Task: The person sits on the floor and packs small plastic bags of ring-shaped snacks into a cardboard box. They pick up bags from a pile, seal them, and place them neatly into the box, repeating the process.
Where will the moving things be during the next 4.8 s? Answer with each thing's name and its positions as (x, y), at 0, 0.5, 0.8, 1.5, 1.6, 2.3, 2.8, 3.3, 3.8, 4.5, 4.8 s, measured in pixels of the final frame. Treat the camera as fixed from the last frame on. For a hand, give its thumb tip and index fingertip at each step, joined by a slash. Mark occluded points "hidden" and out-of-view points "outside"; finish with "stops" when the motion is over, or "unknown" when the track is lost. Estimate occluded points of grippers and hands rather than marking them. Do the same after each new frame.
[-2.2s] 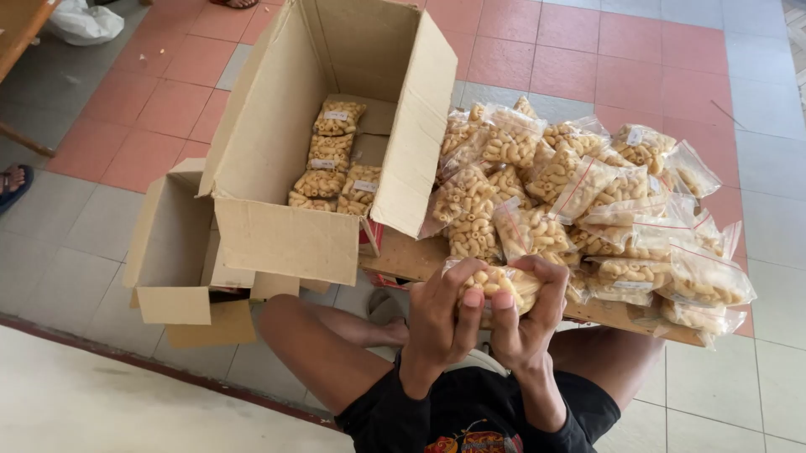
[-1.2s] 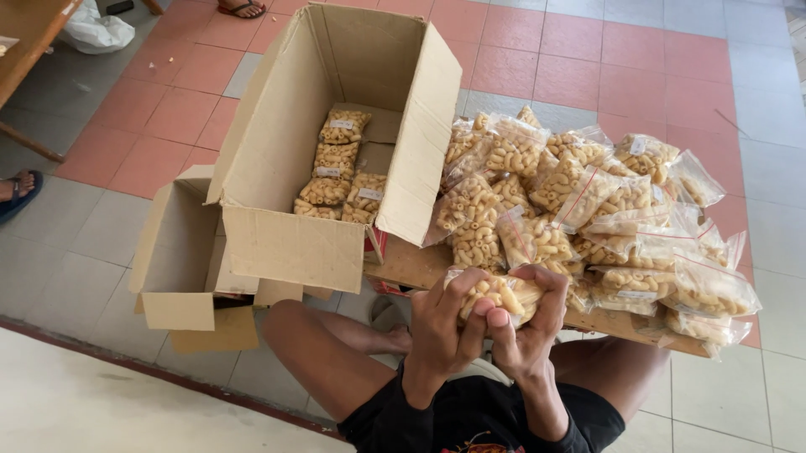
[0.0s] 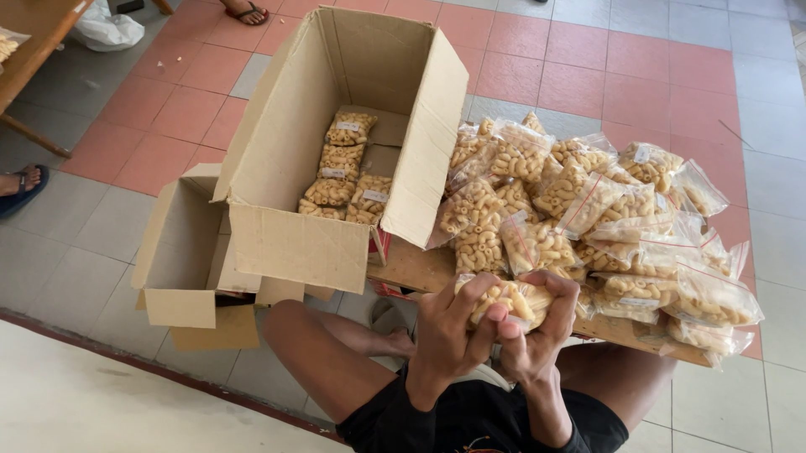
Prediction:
clear snack bag with white label: (508, 303) (502, 308) (497, 305) (506, 300) (506, 300) (510, 302) (524, 294) (499, 263) (494, 250) (464, 114) (368, 106)
left hand: (501, 307)/(495, 282) (468, 304)/(491, 280) (520, 319)/(490, 284) (482, 301)/(490, 278) (475, 300)/(490, 279) (483, 307)/(497, 275) (524, 340)/(507, 250) (500, 308)/(471, 264) (503, 296)/(453, 261) (335, 249)/(333, 240) (328, 236)/(318, 210)
right hand: (509, 324)/(531, 284) (532, 301)/(523, 280) (557, 324)/(525, 280) (522, 300)/(525, 278) (524, 298)/(522, 278) (564, 295)/(528, 275) (606, 291)/(570, 244) (534, 320)/(528, 249) (515, 279)/(513, 211) (483, 149)/(460, 97) (378, 109)/(356, 93)

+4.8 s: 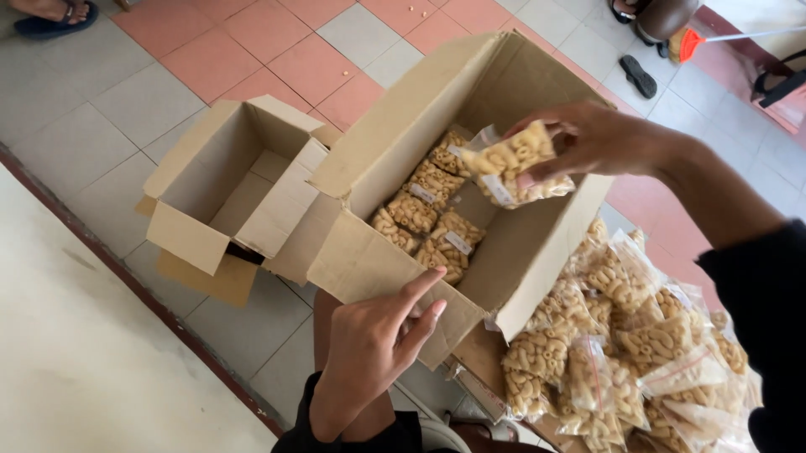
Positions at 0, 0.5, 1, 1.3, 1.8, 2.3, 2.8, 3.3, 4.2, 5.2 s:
clear snack bag with white label: (519, 165) (482, 189) (479, 193) (479, 192) (475, 194) (476, 193) (476, 195) (477, 194) (483, 210) (483, 210)
clear snack bag with red zip: (686, 374) (686, 374) (686, 374) (686, 374) (686, 374) (686, 374) (686, 374) (686, 374) (686, 374) (695, 391)
left hand: (439, 307)/(441, 272) (436, 292)/(437, 258) (436, 291)/(437, 260) (437, 292)/(435, 262) (435, 291)/(435, 259) (439, 290)/(438, 262) (439, 292)/(439, 264) (440, 291)/(438, 262) (476, 362)/(477, 319) outside/(634, 418)
right hand: (533, 178)/(509, 141) (483, 200)/(486, 173) (480, 204)/(483, 185) (480, 199)/(478, 165) (481, 202)/(470, 179) (472, 192)/(486, 183) (477, 196)/(497, 187) (485, 196)/(496, 195) (639, 189)/(624, 150) (690, 397)/(677, 356)

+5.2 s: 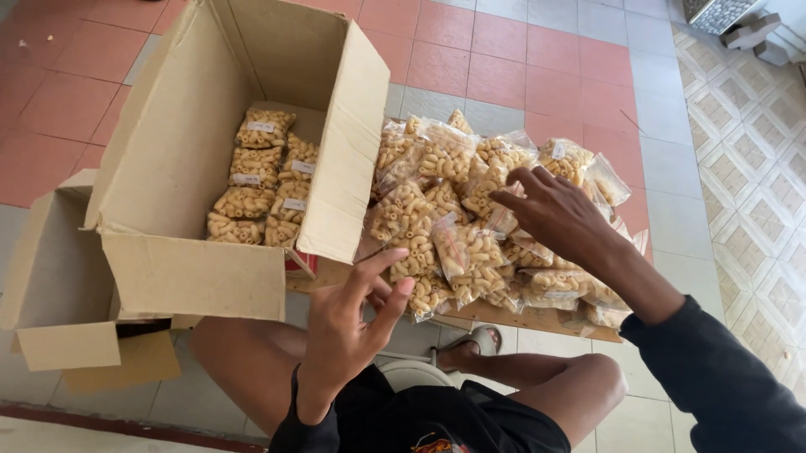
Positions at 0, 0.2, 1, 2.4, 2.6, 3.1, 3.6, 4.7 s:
clear snack bag with red zip: (529, 211) (525, 214) (453, 276) (382, 356) (386, 337) (376, 345) (357, 354) (375, 356)
left hand: (410, 291)/(402, 254) (418, 294)/(415, 259) (393, 311)/(376, 234) (383, 310)/(387, 305) (380, 307)/(384, 303) (371, 302)/(374, 302) (363, 305)/(365, 306) (375, 312)/(385, 304)
right hand: (520, 218)/(492, 192) (515, 217)/(494, 204) (506, 237)/(501, 221) (412, 315)/(418, 310) (409, 309)/(417, 314) (396, 306)/(400, 301) (380, 319)/(381, 309) (394, 325)/(402, 309)

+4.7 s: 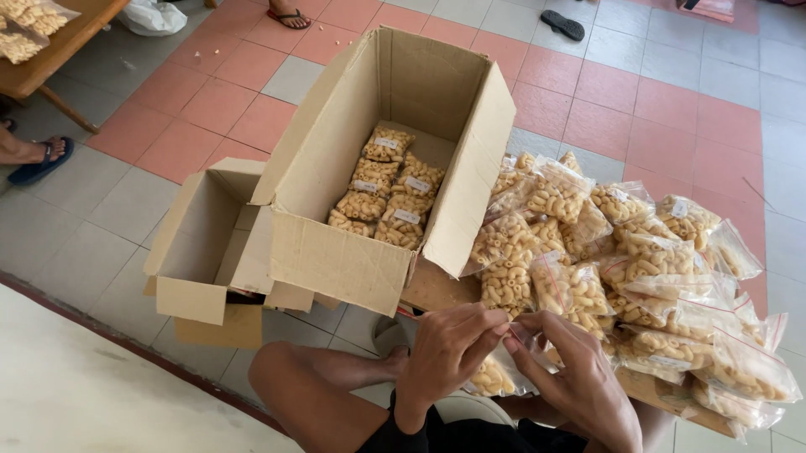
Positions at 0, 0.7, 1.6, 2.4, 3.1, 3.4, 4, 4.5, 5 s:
left hand: (501, 329)/(506, 323) (502, 328)/(505, 326) (510, 326)/(500, 331) (502, 326)/(502, 319) (496, 332)/(499, 323) (498, 330)/(502, 332) (502, 328)/(494, 334) (507, 330)/(490, 342) (498, 342)/(494, 341)
right hand: (507, 347)/(513, 334) (512, 346)/(513, 338) (514, 337)/(519, 345) (508, 341)/(514, 328) (508, 340)/(522, 355) (511, 339)/(522, 354) (507, 349)/(511, 335) (500, 349)/(516, 357) (508, 345)/(526, 361)

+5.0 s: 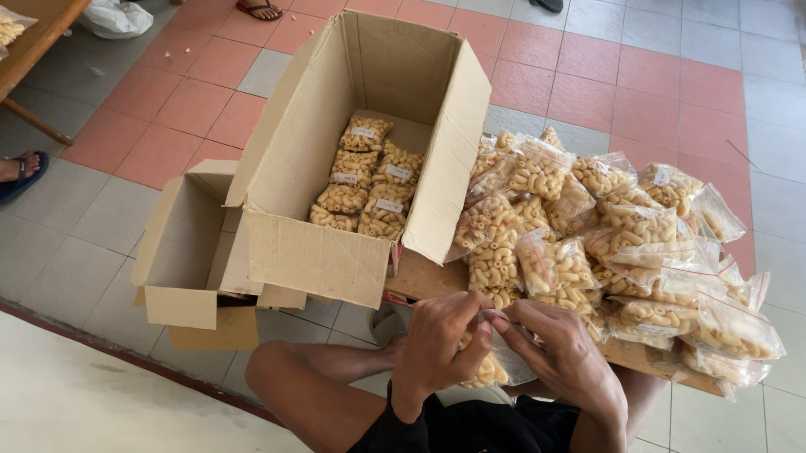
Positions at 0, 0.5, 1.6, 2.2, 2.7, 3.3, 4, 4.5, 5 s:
left hand: (486, 324)/(483, 323) (504, 323)/(514, 322) (494, 310)/(492, 316) (499, 299)/(495, 315) (489, 294)/(497, 302) (491, 306)/(480, 320) (498, 307)/(500, 311) (511, 315)/(499, 324) (485, 319)/(481, 323)
right hand: (497, 326)/(516, 340) (511, 324)/(520, 332) (496, 322)/(519, 332) (502, 313)/(515, 328) (501, 308)/(517, 324) (488, 324)/(503, 332) (507, 321)/(511, 323) (502, 334)/(525, 342) (494, 324)/(521, 340)

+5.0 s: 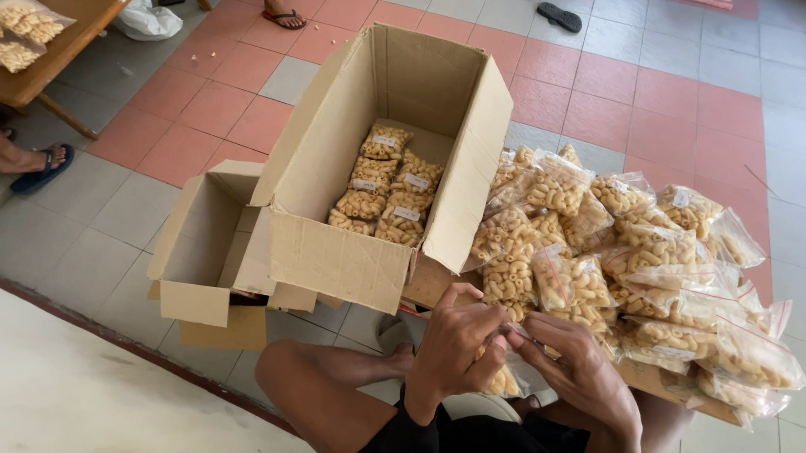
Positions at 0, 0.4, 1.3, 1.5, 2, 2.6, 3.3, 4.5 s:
left hand: (504, 332)/(498, 337) (507, 335)/(513, 327) (515, 326)/(516, 324) (519, 327)/(512, 333) (512, 325)/(514, 326) (512, 327)/(515, 324) (520, 330)/(495, 346) (526, 336)/(521, 335)
right hand: (510, 339)/(537, 356) (519, 339)/(542, 361) (515, 356)/(522, 349) (511, 351)/(515, 338) (520, 335)/(536, 351) (519, 350)/(525, 339) (521, 348)/(548, 367) (524, 334)/(552, 355)

